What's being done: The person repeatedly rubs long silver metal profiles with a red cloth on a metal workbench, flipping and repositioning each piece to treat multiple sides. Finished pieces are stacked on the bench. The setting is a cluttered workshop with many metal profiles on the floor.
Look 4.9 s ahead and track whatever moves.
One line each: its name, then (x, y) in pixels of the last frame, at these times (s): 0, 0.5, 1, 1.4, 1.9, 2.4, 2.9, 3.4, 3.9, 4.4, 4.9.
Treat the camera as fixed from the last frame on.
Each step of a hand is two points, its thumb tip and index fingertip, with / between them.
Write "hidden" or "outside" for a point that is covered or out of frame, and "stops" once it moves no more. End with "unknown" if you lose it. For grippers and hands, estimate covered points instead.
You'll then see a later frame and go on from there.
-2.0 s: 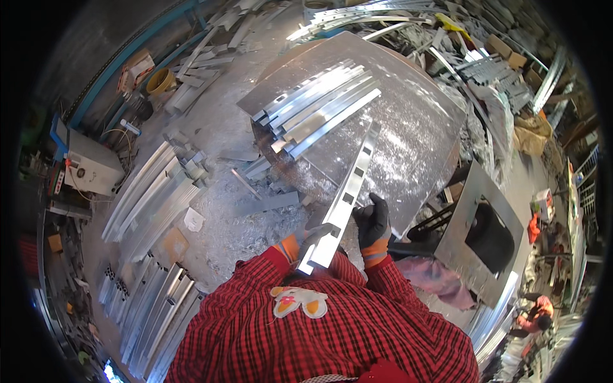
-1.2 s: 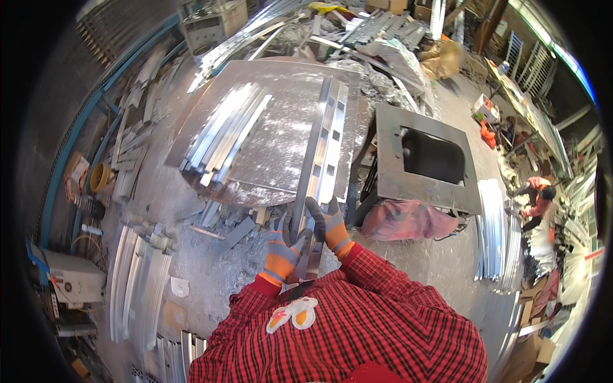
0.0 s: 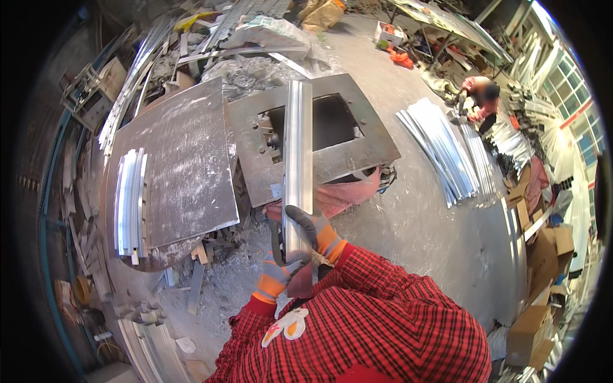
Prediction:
pair of silver metal profiles with square holes: (298, 180) (305, 176) (317, 156) (320, 165) (326, 164) (315, 146) (320, 178) (310, 123) (325, 178) (315, 128) (321, 141)
left hand: (308, 261)/(295, 237) (321, 233)/(305, 231) (348, 205)/(335, 207) (355, 222)/(336, 222) (359, 220)/(337, 222) (352, 198)/(331, 195) (358, 234)/(344, 233) (335, 154)/(323, 161) (360, 233)/(338, 234) (343, 165)/(334, 167) (352, 197)/(344, 193)
right hand: (289, 207)/(285, 204) (301, 191)/(301, 189) (320, 158)/(315, 164) (315, 185)/(307, 161) (320, 185)/(311, 163) (309, 157)/(303, 136) (324, 206)/(315, 184) (298, 124)/(295, 110) (324, 203)/(319, 180) (315, 133)/(312, 117) (326, 171)/(321, 164)

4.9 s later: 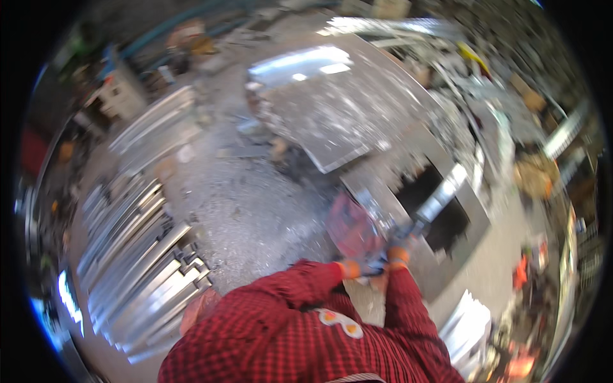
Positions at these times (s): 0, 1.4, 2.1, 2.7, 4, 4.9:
pair of silver metal profiles with square holes: (420, 222) (392, 238) (428, 200) (387, 248) (384, 242) (403, 224)
left hand: (376, 272)/(377, 263) (349, 291)/(348, 278) (405, 244)/(397, 231) (337, 299)/(335, 282) (335, 279)/(334, 285) (369, 261)/(361, 253)
right hand: (393, 239)/(398, 232) (367, 247)/(387, 232) (418, 198)/(434, 189) (353, 262)/(380, 252) (354, 264)/(373, 258) (390, 241)/(399, 239)

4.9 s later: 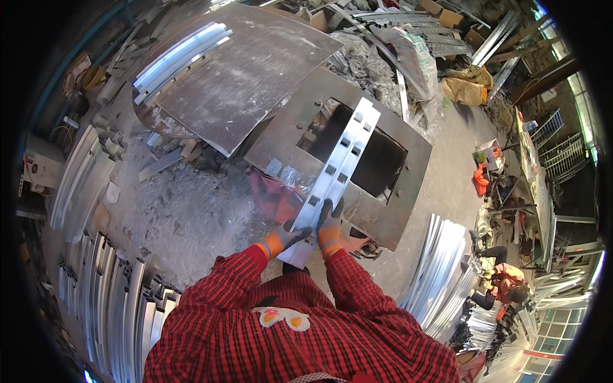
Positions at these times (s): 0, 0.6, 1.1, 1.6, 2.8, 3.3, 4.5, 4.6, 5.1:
pair of silver metal profiles with square holes: (333, 179) (344, 165) (324, 190) (338, 159) (326, 190) (343, 170) (341, 176) (355, 152) (324, 196)
left hand: (309, 231)/(301, 223) (326, 215)/(313, 208) (300, 255)/(290, 243) (320, 212)/(305, 202) (299, 249)/(286, 233) (323, 234)/(318, 208) (327, 235)/(314, 202) (343, 211)/(329, 179) (307, 255)/(293, 220)
right hand: (325, 201)/(336, 195) (330, 169)/(344, 149) (298, 206)/(319, 181) (318, 161)/(337, 140) (315, 227)/(317, 218) (329, 201)/(341, 189) (329, 170)/(338, 152) (345, 148)/(353, 133) (308, 197)/(314, 179)

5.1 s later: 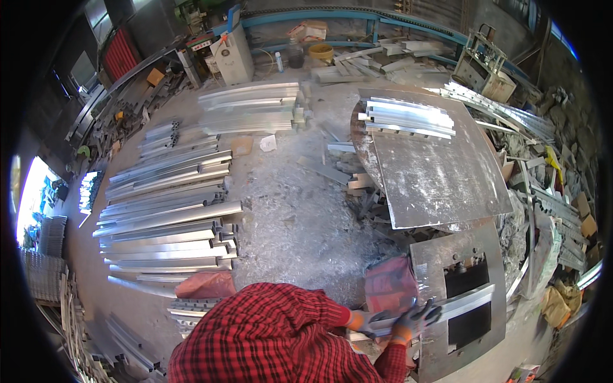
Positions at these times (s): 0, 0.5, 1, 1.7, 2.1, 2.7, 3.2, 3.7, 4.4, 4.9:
pair of silver metal profiles with square holes: (426, 316) (435, 316) (458, 307) (449, 310) (450, 305) (415, 313) (415, 262) (412, 318) (470, 302) (418, 316)
left hand: (374, 340)/(390, 310) (395, 337)/(399, 322) (417, 332)/(418, 313) (406, 328)/(400, 324) (396, 330)/(395, 312) (327, 331)/(339, 323) (350, 339)/(371, 318) (345, 334)/(356, 318) (437, 322)/(429, 313) (343, 338)/(348, 330)
right hand: (420, 308)/(433, 300) (438, 315)/(453, 312) (449, 308)/(454, 311) (425, 323)/(429, 315) (432, 303)/(441, 311) (437, 321)/(432, 299) (405, 297)/(433, 269) (393, 322)/(389, 309) (471, 288)/(488, 285) (390, 312)/(416, 311)

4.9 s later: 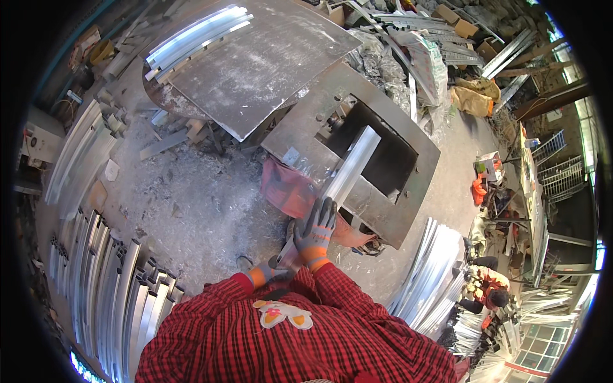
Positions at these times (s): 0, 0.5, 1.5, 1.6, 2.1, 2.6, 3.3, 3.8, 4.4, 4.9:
pair of silver metal profiles with square holes: (331, 196) (368, 147) (373, 143) (377, 145) (330, 197) (359, 150) (325, 197) (369, 143) (335, 186) (373, 140)
left hand: (290, 268)/(289, 256) (347, 190)/(335, 187) (355, 196)/(333, 176) (355, 199)/(334, 179) (297, 280)/(283, 255) (343, 201)/(327, 185) (287, 271)/(280, 254) (353, 185)/(335, 170) (295, 264)/(285, 245) (347, 197)/(350, 185)
right hand: (299, 217)/(322, 196) (352, 138)/(373, 125) (366, 142)/(374, 143) (363, 146)/(371, 149) (305, 225)/(318, 218) (357, 150)/(381, 139) (294, 212)/(317, 192) (356, 130)/(374, 117) (310, 205)/(332, 187) (364, 134)/(383, 123)

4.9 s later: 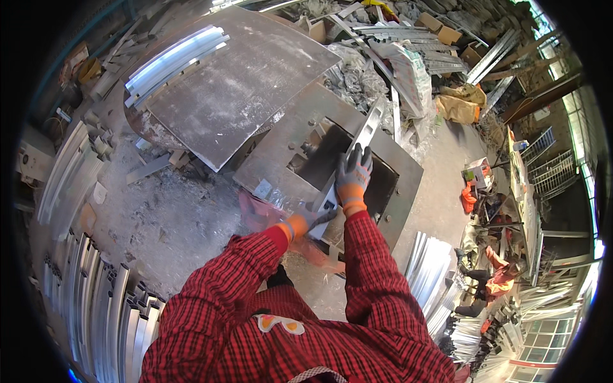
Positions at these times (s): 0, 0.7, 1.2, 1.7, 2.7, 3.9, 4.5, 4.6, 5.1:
pair of silver metal profiles with square holes: (351, 165) (310, 226) (307, 220) (314, 223) (342, 181) (339, 184) (288, 233) (282, 235) (229, 159)
left hand: (325, 224)/(329, 211) (276, 294)/(273, 280) (276, 282)/(270, 267) (274, 270)/(279, 270) (325, 230)/(310, 215) (318, 231)/(306, 213) (254, 290)/(252, 273) (250, 290)/(250, 274) (210, 239)/(204, 227)
right hand: (341, 159)/(361, 146) (282, 246)/(307, 228) (289, 244)/(300, 233) (300, 245)/(312, 237) (332, 177)/(346, 158) (329, 173)/(344, 158) (272, 240)/(287, 223) (287, 239)/(303, 229) (216, 199)/(217, 195)

